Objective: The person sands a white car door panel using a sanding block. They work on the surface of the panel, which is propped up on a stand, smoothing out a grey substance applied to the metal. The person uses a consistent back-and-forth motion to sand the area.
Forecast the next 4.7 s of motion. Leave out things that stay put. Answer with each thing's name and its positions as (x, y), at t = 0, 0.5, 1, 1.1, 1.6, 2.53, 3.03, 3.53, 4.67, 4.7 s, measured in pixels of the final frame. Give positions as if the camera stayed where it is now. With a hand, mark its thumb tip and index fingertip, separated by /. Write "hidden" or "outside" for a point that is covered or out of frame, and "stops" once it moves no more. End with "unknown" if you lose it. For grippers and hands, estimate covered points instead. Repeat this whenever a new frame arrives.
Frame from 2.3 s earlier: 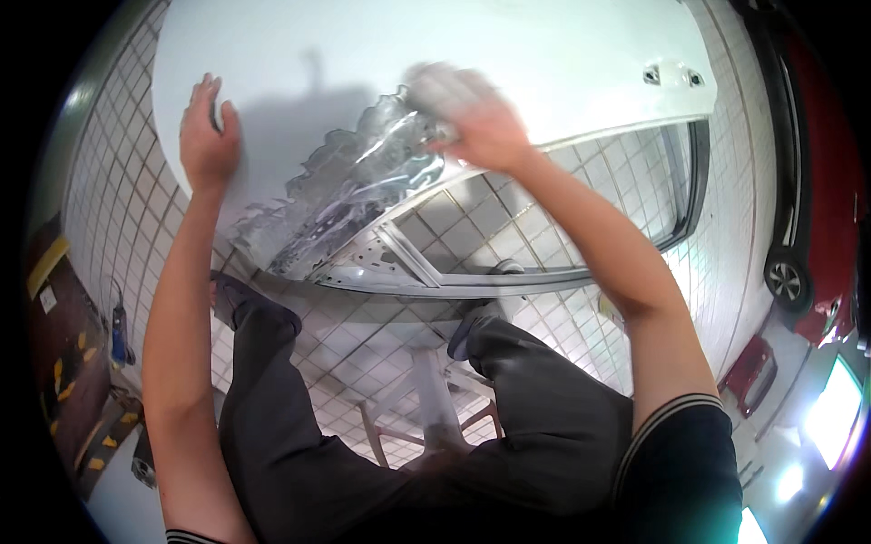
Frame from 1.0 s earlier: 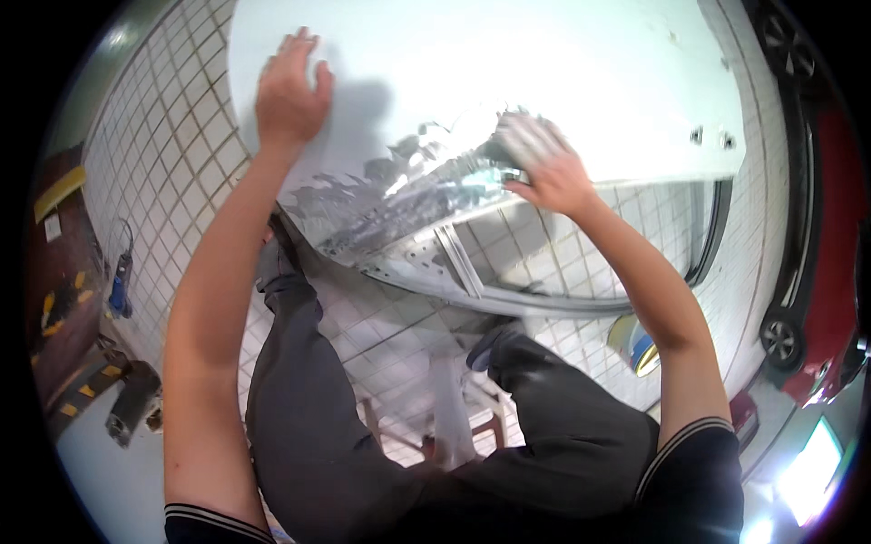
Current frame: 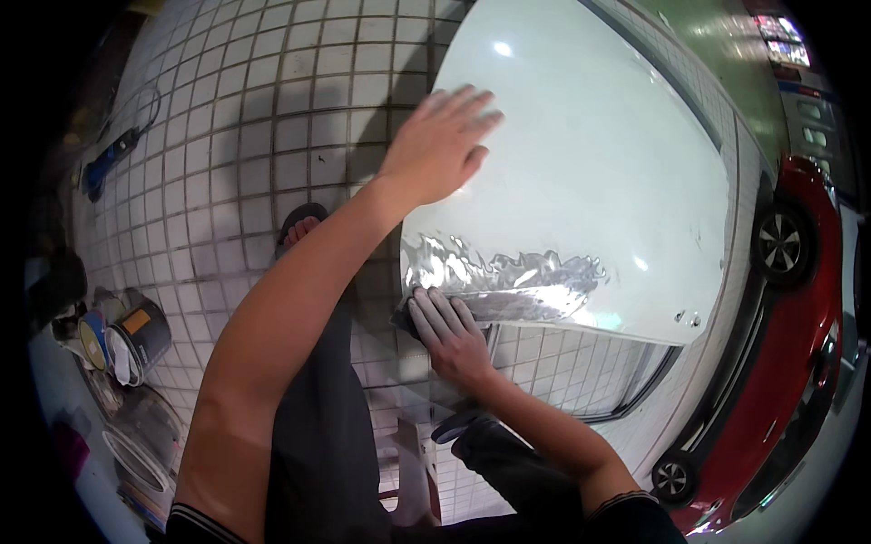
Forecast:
dark sanding block with sandpaper: (419, 314) (403, 288) (412, 285) (410, 296) (427, 196) (391, 275) (575, 306) (424, 320) (523, 321) (511, 321)
left hand: (481, 139)/(498, 104) (447, 116)/(444, 102) (445, 117)/(456, 131) (445, 115)/(455, 132) (441, 114)/(442, 129) (435, 113)/(438, 127) (438, 111)/(435, 135) (432, 109)/(424, 137) stops
right hand: (427, 336)/(413, 298) (398, 310)/(407, 266) (377, 308)/(416, 258) (375, 324)/(413, 273) (396, 229)/(444, 170) (374, 316)/(382, 264) (548, 326)/(562, 295) (410, 351)/(404, 314) (502, 351)/(501, 315) (489, 351)/(487, 313)

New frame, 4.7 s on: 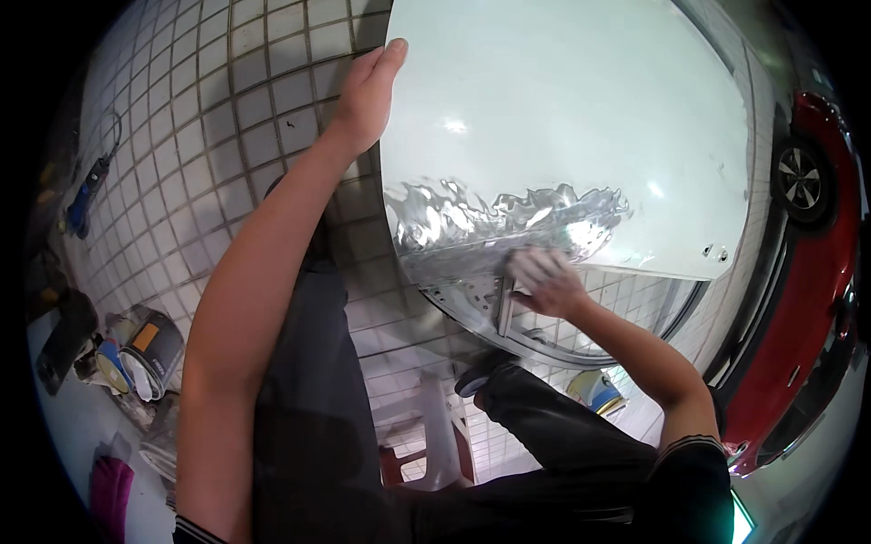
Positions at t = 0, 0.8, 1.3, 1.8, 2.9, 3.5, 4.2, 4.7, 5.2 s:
dark sanding block with sandpaper: (528, 265) (442, 268) (552, 270) (465, 255) (413, 168) (533, 125) (428, 158) (605, 159) (617, 229)
left hand: (398, 37)/(398, 74) (396, 38)/(402, 70) (395, 39)/(393, 74) (389, 40)/(388, 74) (396, 45)/(412, 62) (384, 50)/(404, 51) (399, 46)/(408, 53) (395, 44)/(396, 47) (371, 65)/(377, 50)
right hand: (507, 300)/(500, 260) (445, 302)/(430, 262) (533, 305)/(528, 267) (480, 273)/(450, 248) (369, 233)/(394, 154) (483, 160)/(541, 100) (374, 214)/(430, 139) (559, 175)/(612, 134) (596, 228)/(640, 215)

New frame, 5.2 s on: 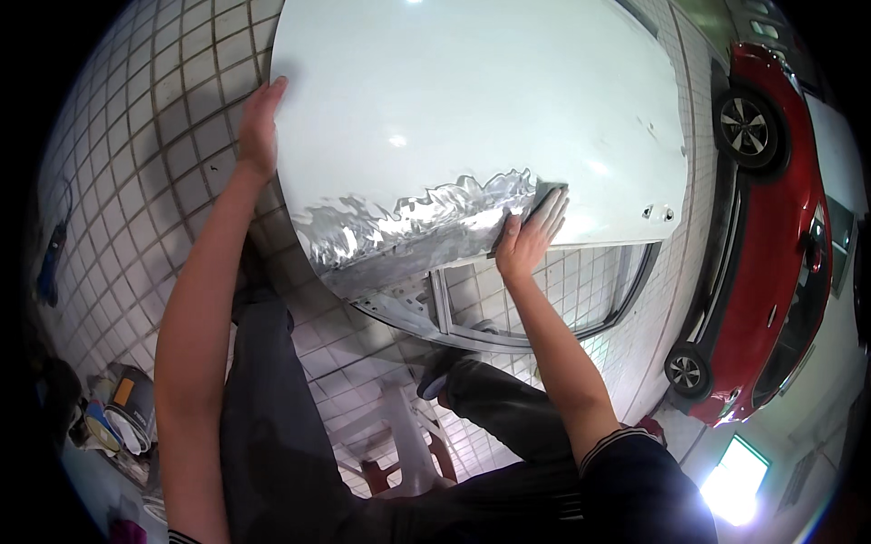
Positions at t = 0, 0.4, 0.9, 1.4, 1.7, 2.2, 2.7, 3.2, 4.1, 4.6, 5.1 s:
dark sanding block with sandpaper: (539, 209) (521, 241) (544, 209) (542, 214) (468, 244) (483, 237) (490, 238) (521, 227) (558, 236) (452, 247) (495, 235)
left hand: (279, 98)/(284, 82) (282, 84)/(288, 81) (274, 88)/(286, 83) (276, 85)/(291, 79) (278, 93)/(291, 83) (281, 87)/(295, 85) (283, 82)/(299, 81) (280, 84)/(299, 85) (289, 77)/(306, 89) (285, 77)/(304, 82) (284, 79)/(304, 82)
right hand: (515, 213)/(562, 191) (495, 250)/(540, 225) (523, 209)/(566, 192) (525, 206)/(567, 204) (475, 232)/(517, 229) (512, 223)/(514, 231) (529, 216)/(533, 227) (546, 209)/(536, 223) (584, 219)/(576, 233) (457, 230)/(487, 238) (506, 218)/(522, 230)

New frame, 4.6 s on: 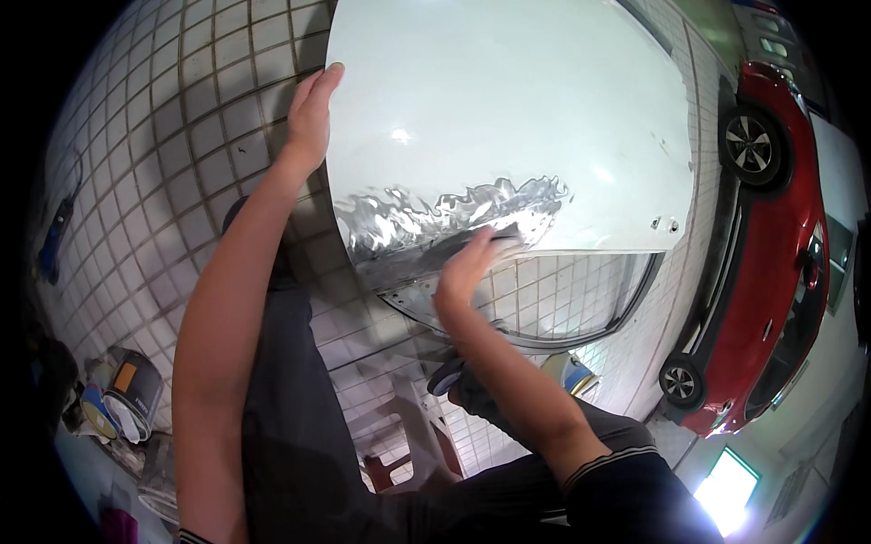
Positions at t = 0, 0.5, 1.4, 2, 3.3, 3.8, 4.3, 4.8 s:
dark sanding block with sandpaper: (476, 245) (515, 236) (393, 248) (590, 207) (608, 191) (392, 221) (347, 234) (349, 256)
right hand: (484, 228)/(508, 239) (528, 220)/(539, 233) (357, 263)/(416, 229) (578, 201)/(607, 190) (591, 194)/(603, 173) (360, 247)/(391, 195) (336, 278)/(337, 220) (348, 284)/(343, 238)

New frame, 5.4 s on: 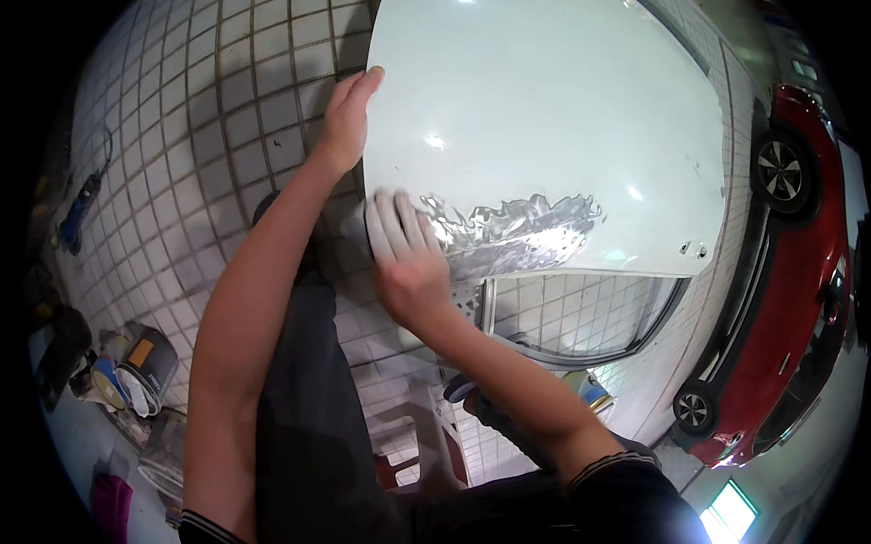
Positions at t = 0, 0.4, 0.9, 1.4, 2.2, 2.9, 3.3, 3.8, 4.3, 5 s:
dark sanding block with sandpaper: (388, 228) (383, 230) (374, 240) (377, 244) (538, 246) (430, 254) (572, 248) (399, 257) (570, 242) (479, 239)
left hand: (377, 67)/(388, 74) (381, 66)/(394, 79) (382, 65)/(389, 85) (382, 69)/(390, 74) (382, 62)/(396, 81) (368, 69)/(375, 69) (375, 70)/(386, 72) (366, 74)/(377, 67) (345, 75)/(358, 62) (369, 67)/(386, 73)
right hand: (389, 263)/(383, 211) (386, 262)/(375, 213) (378, 274)/(371, 223) (381, 283)/(373, 232) (490, 257)/(534, 227) (398, 270)/(448, 237) (569, 235)/(601, 243) (356, 283)/(402, 241) (554, 246)/(592, 227) (421, 258)/(494, 222)

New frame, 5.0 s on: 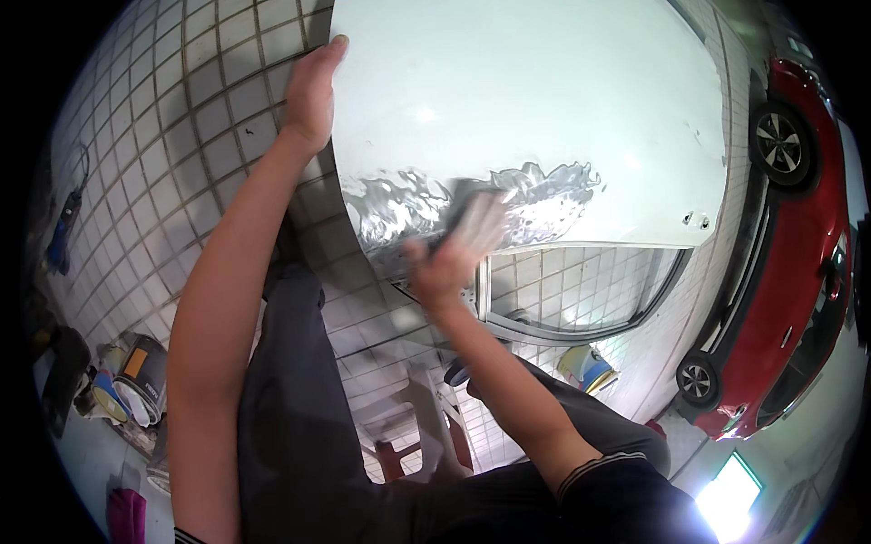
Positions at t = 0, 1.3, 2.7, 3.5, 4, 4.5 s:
dark sanding block with sandpaper: (465, 215) (383, 180) (509, 233) (408, 266) (456, 250) (521, 231)
left hand: (333, 42)/(354, 46) (302, 81)/(330, 91) (339, 38)/(353, 33) (349, 43)/(358, 51) (345, 44)/(360, 48) (341, 44)/(357, 43)
right hand: (403, 240)/(481, 196) (346, 183)/(387, 172) (486, 258)/(492, 245) (406, 276)/(406, 272) (444, 269)/(443, 259) (505, 255)/(515, 238)

